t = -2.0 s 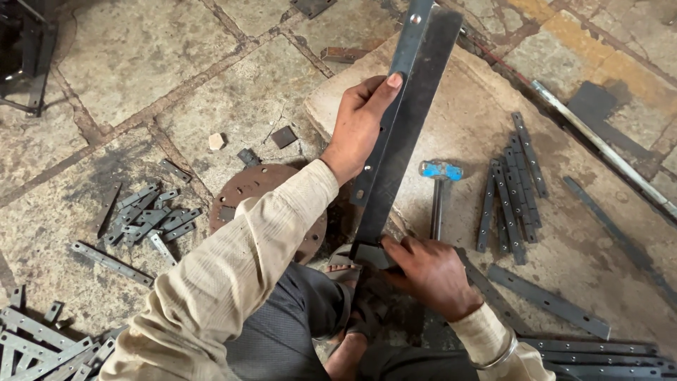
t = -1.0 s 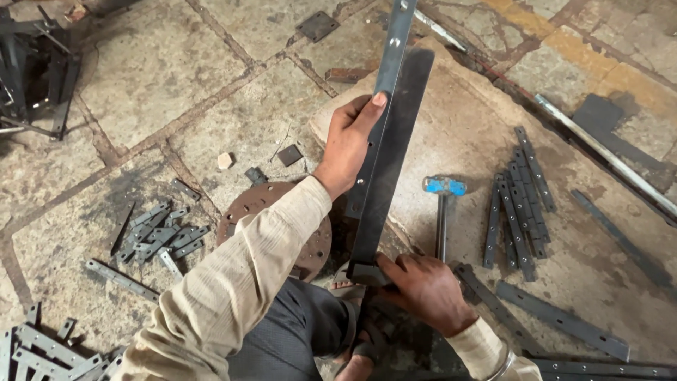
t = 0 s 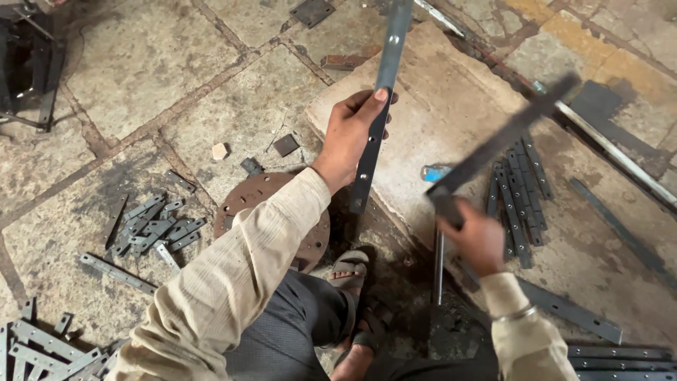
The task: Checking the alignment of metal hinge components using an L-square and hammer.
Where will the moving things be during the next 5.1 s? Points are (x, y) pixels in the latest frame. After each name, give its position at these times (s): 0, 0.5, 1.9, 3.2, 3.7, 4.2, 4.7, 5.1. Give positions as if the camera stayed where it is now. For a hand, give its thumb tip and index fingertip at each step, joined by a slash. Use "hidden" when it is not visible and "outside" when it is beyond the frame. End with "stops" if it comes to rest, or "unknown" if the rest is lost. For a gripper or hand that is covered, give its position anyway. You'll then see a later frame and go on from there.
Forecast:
flat metal hinge strip with holes: (380, 108) (420, 135) (455, 177) (414, 180) (412, 179) (412, 187) stops
steel L-square: (497, 140) (534, 229) (560, 221) stops
blue-headed hammer: (438, 185) (438, 185) (438, 185) (458, 202) (442, 177) (430, 172) (448, 165) (458, 171)
left hand: (384, 92)/(397, 103) (421, 97)/(426, 114) (449, 138)/(451, 145) (393, 197)/(388, 209) (393, 195)/(387, 206) (394, 201)/(389, 209) stops
right hand: (435, 221)/(446, 208) (479, 241)/(495, 247) (459, 177)/(466, 161) (450, 233)/(456, 237) (434, 199)/(438, 208) (442, 190)/(449, 202) (452, 191)/(455, 208) (459, 198)/(460, 216)

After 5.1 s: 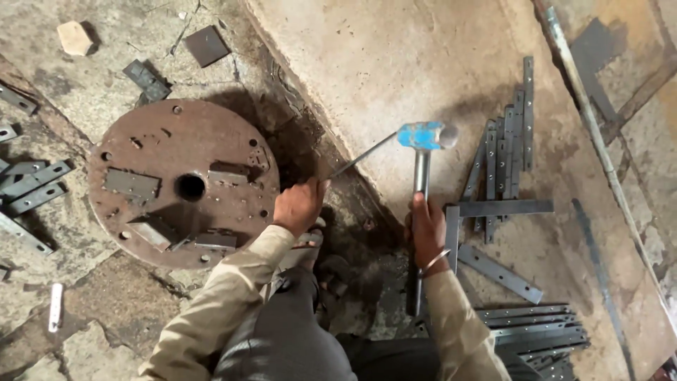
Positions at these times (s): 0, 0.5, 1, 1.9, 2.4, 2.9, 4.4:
flat metal hinge strip with holes: (357, 160) (356, 179) (421, 126) (528, 92) (550, 95) (575, 118) (604, 54)
steel L-square: (495, 208) (495, 208) (459, 195) (523, 154) (526, 160) (532, 159) (549, 167)
blue-headed hammer: (423, 164) (405, 157) stops
left hand: (325, 183)/(315, 189) (353, 184)/(358, 199) (414, 136)/(403, 157) (513, 122)/(487, 124) (526, 134)/(499, 135) (554, 166)/(513, 161) (532, 117)/(514, 106)
right hand: (414, 195)/(407, 210) (415, 189)/(430, 184) (405, 209)/(425, 211) (406, 290)/(434, 261) (400, 297)/(428, 273) (400, 299)/(428, 271) (401, 304)/(431, 279)

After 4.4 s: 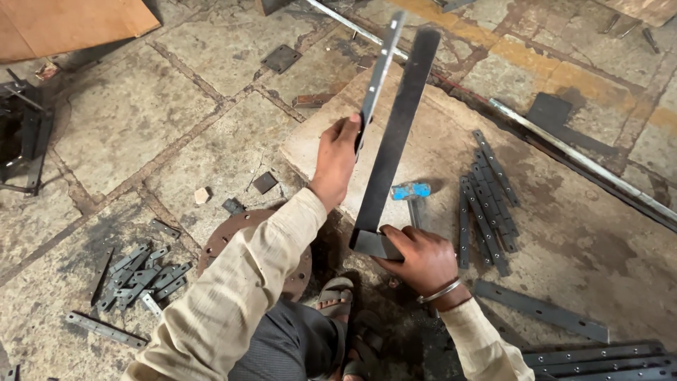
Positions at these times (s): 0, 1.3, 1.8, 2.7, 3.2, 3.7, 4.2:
flat metal hinge strip with holes: (372, 93) (375, 118) (376, 118) (364, 125) (372, 125) stops
left hand: (355, 118)/(371, 124) (374, 128)/(373, 137) (375, 128)/(375, 134) (358, 122)/(369, 134) (367, 125)/(373, 125) stops

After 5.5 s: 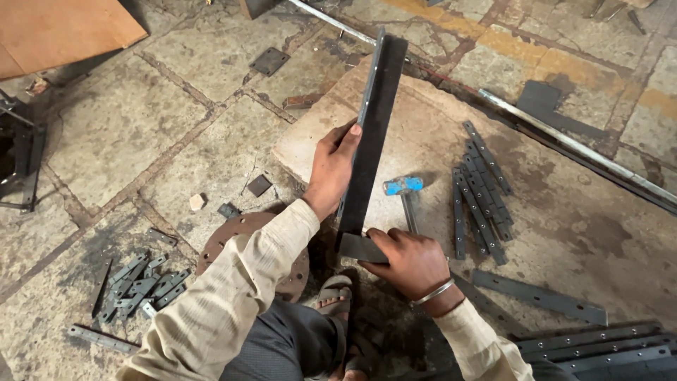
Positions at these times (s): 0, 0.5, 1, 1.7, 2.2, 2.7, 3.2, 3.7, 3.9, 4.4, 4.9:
flat metal hinge strip with holes: (362, 120) (280, 137) (154, 268) hidden hidden hidden (130, 311) stops
steel L-square: (372, 143) (441, 172) (467, 214) (493, 225) (532, 248) (566, 271) stops
flat metal hinge strip with holes: (458, 214) (458, 214) (458, 214) (458, 214) (458, 214) (458, 214) (417, 165) (370, 185) (351, 174) (382, 181) (404, 166)
left hand: (356, 128)/(360, 124) (289, 112)/(301, 120) (188, 267)/(191, 271) (325, 138)/(321, 125) (406, 154)/(408, 155) (400, 158)/(402, 163) (382, 175)/(383, 181) (370, 168)/(373, 181) (356, 159)/(362, 172) (384, 162)/(388, 179) (383, 139)/(409, 154)
right hand: (362, 265)/(373, 232) (406, 240)/(422, 231) (443, 243)/(466, 248) (447, 245)/(470, 248) (464, 248)/(489, 259) (458, 247)/(473, 242) (415, 211)/(411, 216) (393, 219)/(384, 223) (433, 240)/(448, 235) (426, 259)/(443, 257) (434, 263)/(443, 254)

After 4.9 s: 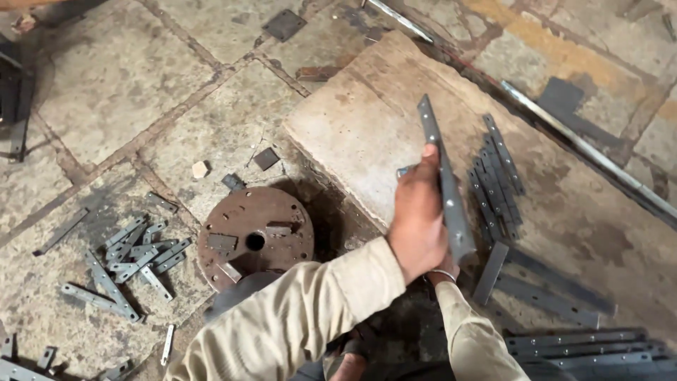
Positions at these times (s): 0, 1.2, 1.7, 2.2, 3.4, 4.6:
blue-headed hammer: (402, 174) (402, 174) (402, 174) (402, 174) (401, 191) (434, 177)
flat metal hinge strip with holes: (442, 175) (426, 169) (419, 218) (444, 173) (385, 214) (392, 204)
left hand: (428, 146)/(455, 167) (414, 136)/(425, 165) (447, 194)/(446, 214) (419, 206)/(419, 226) (377, 230)/(378, 241) (377, 235)/(377, 247)
right hand: (424, 248)/(432, 240) (424, 248)/(439, 242) (449, 210)/(458, 187) (427, 199)/(426, 205) (407, 230)/(416, 238) (437, 214)/(441, 233)

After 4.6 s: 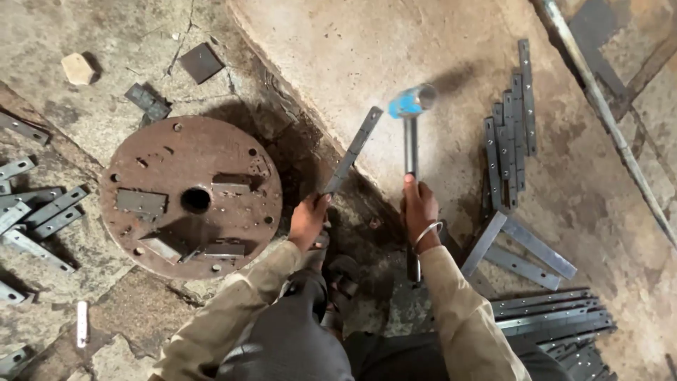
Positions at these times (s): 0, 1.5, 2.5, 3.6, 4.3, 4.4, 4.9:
blue-headed hammer: (410, 129) (417, 153) (410, 155) (405, 123) (425, 150) (424, 149) (421, 146)
flat metal hinge strip with holes: (350, 156) (345, 166) (376, 126) (344, 158) (359, 164) (364, 158) (369, 151)
left hand: (328, 197)/(325, 209) (325, 208)/(323, 224) (390, 129)/(384, 127) (334, 182)/(332, 201) (352, 169)/(364, 187) (358, 165)/(366, 181) (361, 154)/(367, 179)
right hand: (406, 180)/(402, 199) (411, 195)/(406, 203) (407, 195)/(405, 207) (394, 183)/(393, 201) (410, 193)/(413, 203) stops

